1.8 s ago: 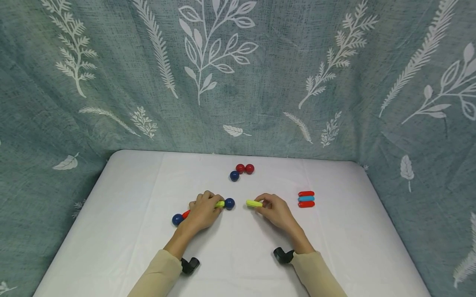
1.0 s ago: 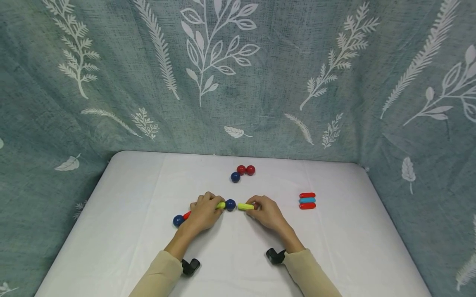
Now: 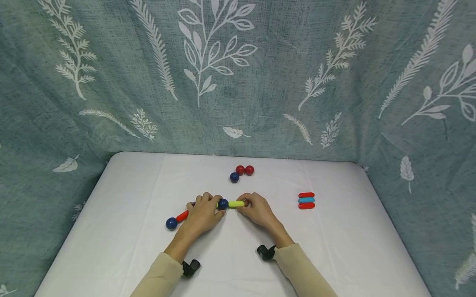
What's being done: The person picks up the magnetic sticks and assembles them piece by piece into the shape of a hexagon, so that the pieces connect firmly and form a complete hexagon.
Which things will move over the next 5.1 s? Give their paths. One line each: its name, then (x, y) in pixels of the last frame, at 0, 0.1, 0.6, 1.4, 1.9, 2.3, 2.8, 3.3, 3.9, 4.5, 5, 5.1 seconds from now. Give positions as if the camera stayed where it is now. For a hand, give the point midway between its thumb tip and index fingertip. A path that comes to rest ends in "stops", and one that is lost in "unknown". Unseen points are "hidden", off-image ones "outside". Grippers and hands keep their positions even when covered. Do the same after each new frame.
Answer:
dark blue magnetic ball: (171, 224) (169, 223) (158, 228) stops
red magnetic stick: (182, 216) (180, 217) (171, 219) stops
dark blue magnetic ball: (192, 205) (191, 203) (183, 210) stops
yellow-green magnetic stick: (237, 204) (234, 204) (224, 205) stops
red magnetic ball: (249, 170) (249, 170) (249, 170) (249, 170) (249, 170) (249, 169) (249, 169) (250, 172) (249, 186) (245, 197) (239, 202) (238, 203)
right hand: (243, 203) (241, 202) (234, 203) (239, 195) (256, 170) (255, 168) (254, 169) (255, 172) (254, 185) (250, 196) (244, 202) (243, 202)

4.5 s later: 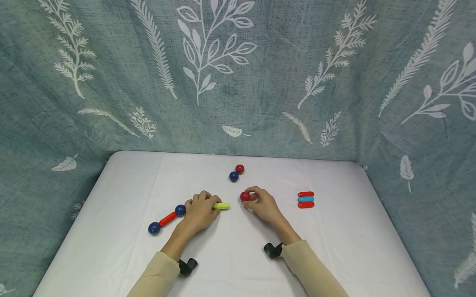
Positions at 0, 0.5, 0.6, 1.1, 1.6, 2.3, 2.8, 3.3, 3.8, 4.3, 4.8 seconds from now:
red magnetic ball: (245, 196) (238, 202) (238, 202) (234, 205) (234, 206) stops
right hand: (249, 195) (244, 201) (243, 201) (240, 204) (239, 205) (239, 206) (261, 206) (290, 204) (310, 201) (309, 205) (306, 206)

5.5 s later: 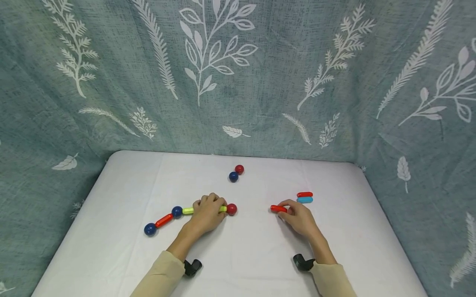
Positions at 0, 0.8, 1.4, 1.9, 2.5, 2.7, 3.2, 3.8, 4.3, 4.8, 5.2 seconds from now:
dark blue magnetic ball: (150, 229) (150, 229) (150, 229) (149, 230) (137, 233) stops
red magnetic stick: (164, 220) (164, 220) (164, 220) (162, 221) (151, 224) stops
dark blue magnetic ball: (177, 212) (177, 212) (177, 212) (176, 212) (164, 214) stops
yellow-green magnetic stick: (189, 211) (189, 211) (189, 211) (188, 211) (179, 212) stops
red magnetic stick: (279, 209) (258, 210) (246, 210) (244, 210) (233, 209) stops
dark blue magnetic ball: (234, 177) (234, 177) (234, 177) (234, 177) (234, 177) (234, 177) (234, 177) (233, 179) (239, 184) (245, 193) (249, 201)
right hand: (283, 207) (262, 209) (251, 209) (248, 209) (240, 206) (244, 198) (242, 176) (238, 178) (242, 183) (249, 192) (252, 200)

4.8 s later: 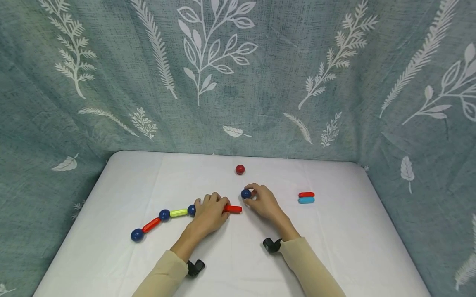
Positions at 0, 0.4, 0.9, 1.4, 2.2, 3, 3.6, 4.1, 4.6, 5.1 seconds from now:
dark blue magnetic ball: (245, 194) (249, 201) (249, 208) stops
right hand: (249, 192) (253, 200) (253, 207) (252, 208) (256, 207) (290, 203) (311, 197) (311, 200) (311, 202) (308, 202)

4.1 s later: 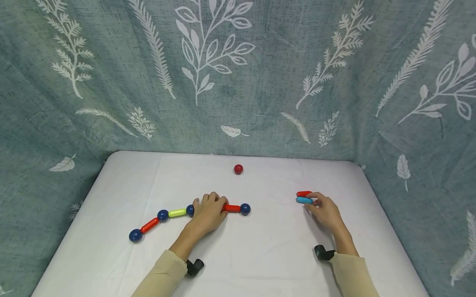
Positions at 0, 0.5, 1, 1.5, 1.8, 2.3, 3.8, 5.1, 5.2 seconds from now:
dark blue magnetic ball: (135, 235) (135, 235) (135, 235) (135, 235) (135, 235) (135, 235) hidden (151, 257) (154, 258)
red magnetic stick: (150, 225) (150, 225) (150, 225) (150, 225) (150, 225) (150, 225) hidden (160, 235) (162, 238)
dark blue magnetic ball: (163, 215) (163, 215) (163, 215) (163, 215) (163, 215) (163, 215) (163, 216) (164, 224) (165, 225)
yellow-green magnetic stick: hidden hidden hidden hidden hidden hidden (205, 209) (200, 200) (199, 200)
red magnetic ball: hidden hidden hidden hidden hidden hidden (218, 207) (213, 197) (212, 197)
red magnetic stick: (232, 209) (232, 209) (232, 208) (231, 208) (232, 209) (232, 209) (232, 207) (225, 196) (225, 195)
dark blue magnetic ball: (245, 209) (245, 209) (245, 209) (245, 209) (245, 209) (245, 209) (245, 209) (238, 195) (237, 194)
light blue magnetic stick: (304, 200) (304, 201) (302, 203) (284, 207) (274, 210) (263, 212) (258, 210) (251, 196) (250, 195)
left hand: (234, 207) (234, 207) (233, 207) (233, 207) (233, 207) (233, 206) (176, 212) (172, 225) (174, 227)
right hand: (309, 199) (309, 201) (306, 201) (290, 205) (280, 208) (269, 210) (264, 207) (257, 193) (256, 193)

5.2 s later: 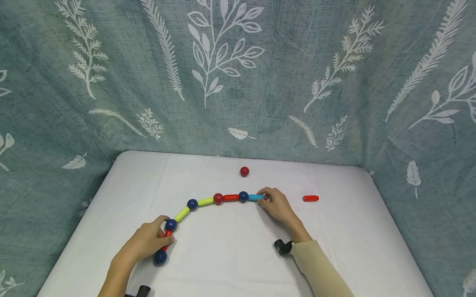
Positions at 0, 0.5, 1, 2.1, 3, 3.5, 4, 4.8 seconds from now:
dark blue magnetic ball: (160, 257) (175, 267) (188, 271) (216, 267) (222, 259) stops
red magnetic stick: (167, 238) (175, 250) (185, 254) (205, 255) (210, 251) stops
dark blue magnetic ball: (171, 225) (175, 232) (182, 237) (195, 242) (198, 240) (198, 240) hidden hidden
yellow-green magnetic stick: (182, 214) (182, 219) (183, 223) (187, 230) (191, 232) (194, 233) hidden hidden
dark blue magnetic ball: (192, 204) (188, 206) (184, 209) (181, 218) stops
yellow-green magnetic stick: (205, 201) (201, 203) (196, 203) (192, 210) stops
red magnetic ball: (218, 199) (214, 198) (209, 198) (204, 202) (203, 202) hidden hidden hidden
red magnetic stick: (231, 197) (226, 197) (221, 196) (215, 196) (214, 196) hidden hidden hidden
dark blue magnetic ball: (243, 196) (239, 195) (233, 193) (226, 190) (225, 190) (228, 190) hidden hidden
light blue magnetic stick: (256, 197) (252, 196) (246, 195) (238, 193) stops
left hand: (180, 227) (184, 231) (191, 237) (202, 247) (208, 221) (238, 191) stops
right hand: (262, 195) (258, 194) (253, 193) (245, 192) (244, 193) (247, 193) (247, 193) (256, 172)

